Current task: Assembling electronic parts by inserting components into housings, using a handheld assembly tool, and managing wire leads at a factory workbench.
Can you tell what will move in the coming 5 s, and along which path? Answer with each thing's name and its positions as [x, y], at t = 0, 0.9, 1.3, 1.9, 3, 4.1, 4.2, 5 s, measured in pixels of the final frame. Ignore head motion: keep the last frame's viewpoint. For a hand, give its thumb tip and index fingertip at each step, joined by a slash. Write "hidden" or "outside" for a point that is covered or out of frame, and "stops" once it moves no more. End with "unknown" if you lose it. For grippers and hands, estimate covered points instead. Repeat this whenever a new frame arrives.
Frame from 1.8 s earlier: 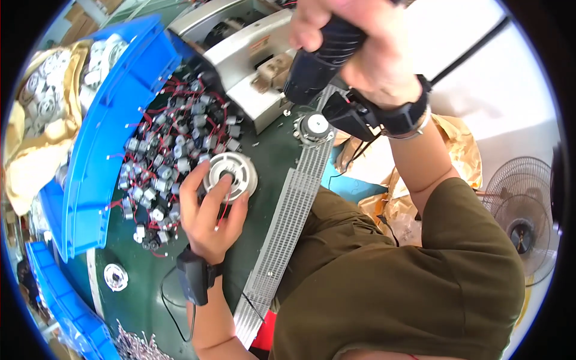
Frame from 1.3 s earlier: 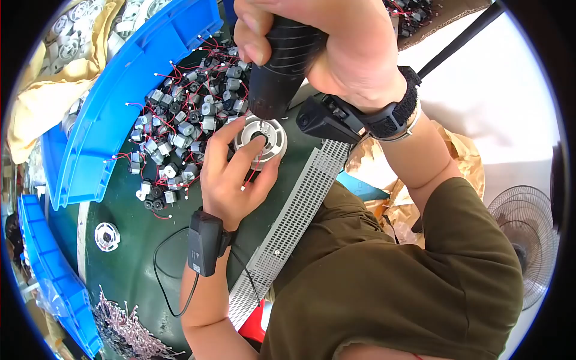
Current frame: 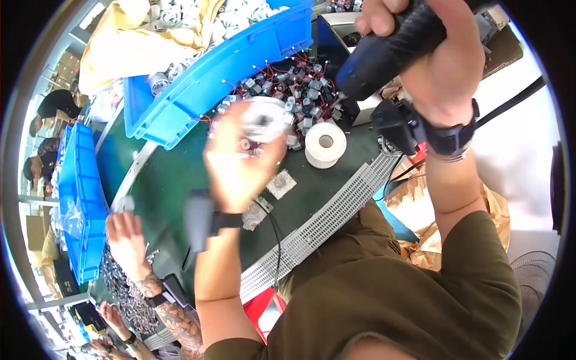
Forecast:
black electric screwdriver: [396, 47] outside stops
white round housing with wired motor: [265, 121] hidden hidden hidden [150, 207] stops
small motor with red leads: hidden [246, 146] [316, 132] [321, 148] [361, 106] [329, 117] [330, 117] [327, 141]
left hand: [266, 137]/[246, 117] [243, 149]/[216, 129] [146, 25]/[153, 28] [158, 27]/[154, 27] [324, 155]/[338, 117] [327, 167]/[310, 115] [328, 169]/[310, 115] [334, 164]/[317, 128]
right hand: outside [292, 153]/[281, 90] [312, 157]/[309, 122] [317, 174]/[308, 148] [360, 120]/[359, 97] [342, 126]/[336, 107] [341, 127]/[336, 108] [313, 73]/[309, 43]

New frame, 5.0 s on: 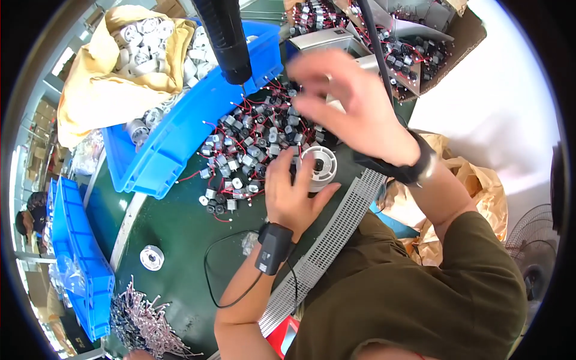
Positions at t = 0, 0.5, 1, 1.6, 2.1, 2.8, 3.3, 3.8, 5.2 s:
black electric screwdriver: [223, 36] [366, 41] [393, 77] [392, 82] [354, 104] [350, 112] [344, 125] [359, 81] [216, 19]
white round plastic housing: [319, 165] [312, 164] [306, 170] [306, 170] [314, 165] [313, 165] [318, 163] [317, 164] hidden
small motor with red leads: [318, 165] [307, 166] [299, 173] [298, 173] [311, 166] [312, 165] [317, 164] [316, 164] hidden
left hand: [329, 185]/[307, 154] [312, 184]/[312, 163] [306, 188]/[304, 169] [305, 189]/[305, 169] [314, 184]/[312, 165] [318, 184]/[313, 166] [322, 184]/[316, 165] [328, 180]/[317, 163] [147, 107]/[145, 102]
right hand: [299, 103]/[291, 73] outside [391, 38]/[391, 26] [390, 50]/[388, 29] [364, 57]/[339, 25] [352, 73]/[327, 34] [323, 91]/[312, 48] [317, 109]/[307, 57] [286, 157]/[276, 143]

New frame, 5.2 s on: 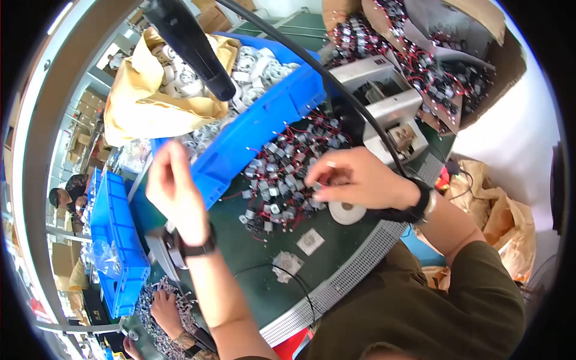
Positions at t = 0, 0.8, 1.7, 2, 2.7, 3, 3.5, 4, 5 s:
black electric screwdriver: [191, 47] [191, 47] [191, 47] [191, 47] [191, 47] [191, 47] [243, 58] [413, 107] [425, 114]
white round plastic housing: hidden [190, 142] [354, 197] [346, 202] [346, 203] [346, 202] [352, 200] [343, 200] [337, 198]
small motor with red leads: [318, 187] [348, 201] [373, 182] [357, 183] [353, 194] [345, 200] [351, 200] [341, 201] [336, 198]
left hand: [191, 142]/[189, 135] [204, 141]/[180, 129] [366, 213]/[350, 200] [355, 214]/[339, 187] [363, 226]/[334, 184] [361, 215]/[336, 182] [361, 219]/[341, 193] [350, 217]/[355, 197] [338, 215]/[340, 199]
right hand: [318, 199]/[310, 183] [345, 198]/[341, 183] [371, 195]/[368, 176] [364, 194]/[356, 176] [357, 202]/[354, 185] [354, 210]/[350, 199] [229, 59]/[243, 23] [422, 41]/[409, 46] [424, 90]/[419, 81]

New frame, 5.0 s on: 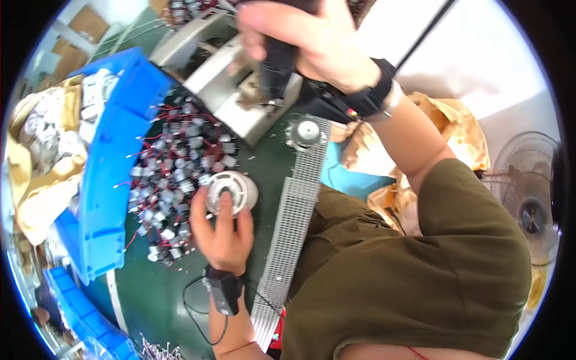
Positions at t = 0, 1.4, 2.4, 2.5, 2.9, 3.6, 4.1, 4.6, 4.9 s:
black electric screwdriver: [281, 49] [213, 108] [185, 201] [187, 199] [173, 192] [120, 254] [169, 175] [144, 137] [56, 145]
white round plastic housing: [227, 193] [250, 182] [240, 193] [240, 193] [239, 192] [185, 230] [141, 317] stops
small motor with red leads: [226, 193] [241, 197] [234, 200] [235, 200] [233, 197] [179, 253] [151, 297] [134, 329] [134, 329]
small motor with red leads: hidden hidden hidden hidden hidden hidden hidden [119, 191] [170, 241]
left hand: [239, 209]/[229, 193] [266, 197]/[248, 189] [255, 204]/[238, 196] [255, 204]/[238, 196] [255, 203]/[237, 194] [198, 233]/[164, 234] [122, 237]/[115, 234] [125, 183]/[120, 182] [151, 237]/[155, 222]
right hand: [251, 16]/[244, 11] [246, 65]/[199, 40] [117, 152]/[119, 99] [116, 153]/[121, 99] [113, 186]/[110, 139] unknown

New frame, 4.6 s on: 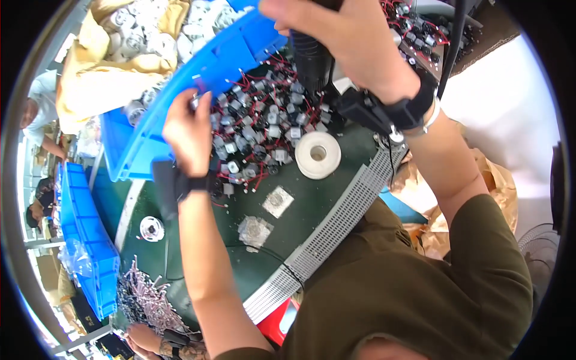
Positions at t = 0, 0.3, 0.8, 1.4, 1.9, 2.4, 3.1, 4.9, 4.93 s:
black electric screwdriver: [313, 45] outside outside outside outside outside outside [420, 62] [418, 61]
white round plastic housing: hidden hidden hidden [159, 45] [178, 123] [317, 152] stops
small motor with red leads: [195, 102] [256, 170] [255, 154] [294, 142] [361, 76] [338, 149] [330, 150] stops
left hand: [207, 96]/[200, 94] [242, 141]/[248, 131] [220, 133]/[239, 133] [155, 44]/[143, 38] [185, 128]/[135, 97] [328, 169]/[307, 133] [327, 169]/[305, 125] [311, 176]/[312, 155] [312, 175]/[312, 154]
right hand: outside [266, 164]/[248, 126] [297, 144]/[282, 125] [312, 172]/[293, 153] [350, 105]/[334, 80] [334, 148]/[324, 131] [338, 156]/[324, 149] [396, 42]/[400, 23] [396, 44]/[399, 24]

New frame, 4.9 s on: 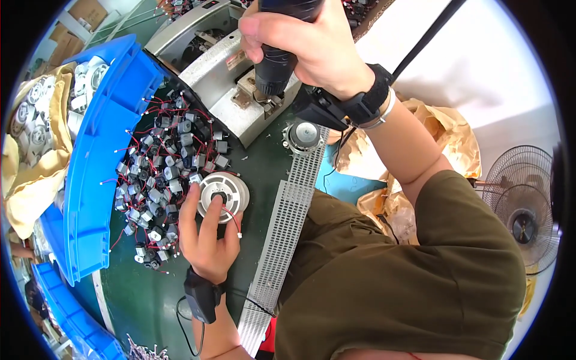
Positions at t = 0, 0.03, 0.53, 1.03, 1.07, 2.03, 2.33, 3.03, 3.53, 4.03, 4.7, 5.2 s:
black electric screwdriver: [281, 47] [278, 46] [197, 133] [190, 129] [188, 132] [158, 106] [163, 76] [135, 66] [38, 124] [38, 124] hidden hidden
white round plastic housing: [220, 196] [219, 194] [224, 191] [225, 189] [224, 190] [230, 191] [135, 246] [128, 308] stops
small motor with red leads: [219, 197] [217, 196] [222, 191] [222, 190] [222, 191] [228, 190] [136, 249] [128, 309] stops
small motor with red leads: hidden hidden hidden hidden hidden hidden hidden hidden hidden [129, 226] [205, 173] [169, 179]
left hand: [229, 214]/[217, 197] [229, 213]/[217, 197] [236, 206]/[221, 191] [238, 205]/[222, 191] [238, 205]/[222, 191] [247, 206]/[227, 190] [153, 244]/[120, 241] [122, 184]/[119, 184] [115, 194]/[111, 190] [112, 227]/[112, 226] [90, 345]/[92, 350] [95, 335]/[89, 335]
right hand: [244, 35]/[244, 7] [244, 37]/[244, 10] [114, 169]/[97, 118] [116, 162]/[96, 88] [115, 164]/[96, 88] [136, 211]/[111, 149] [64, 83]/[78, 27] [95, 103]/[106, 63] [72, 128]/[85, 48] [151, 226]/[116, 205] [220, 183]/[191, 176] [180, 186]/[157, 178]

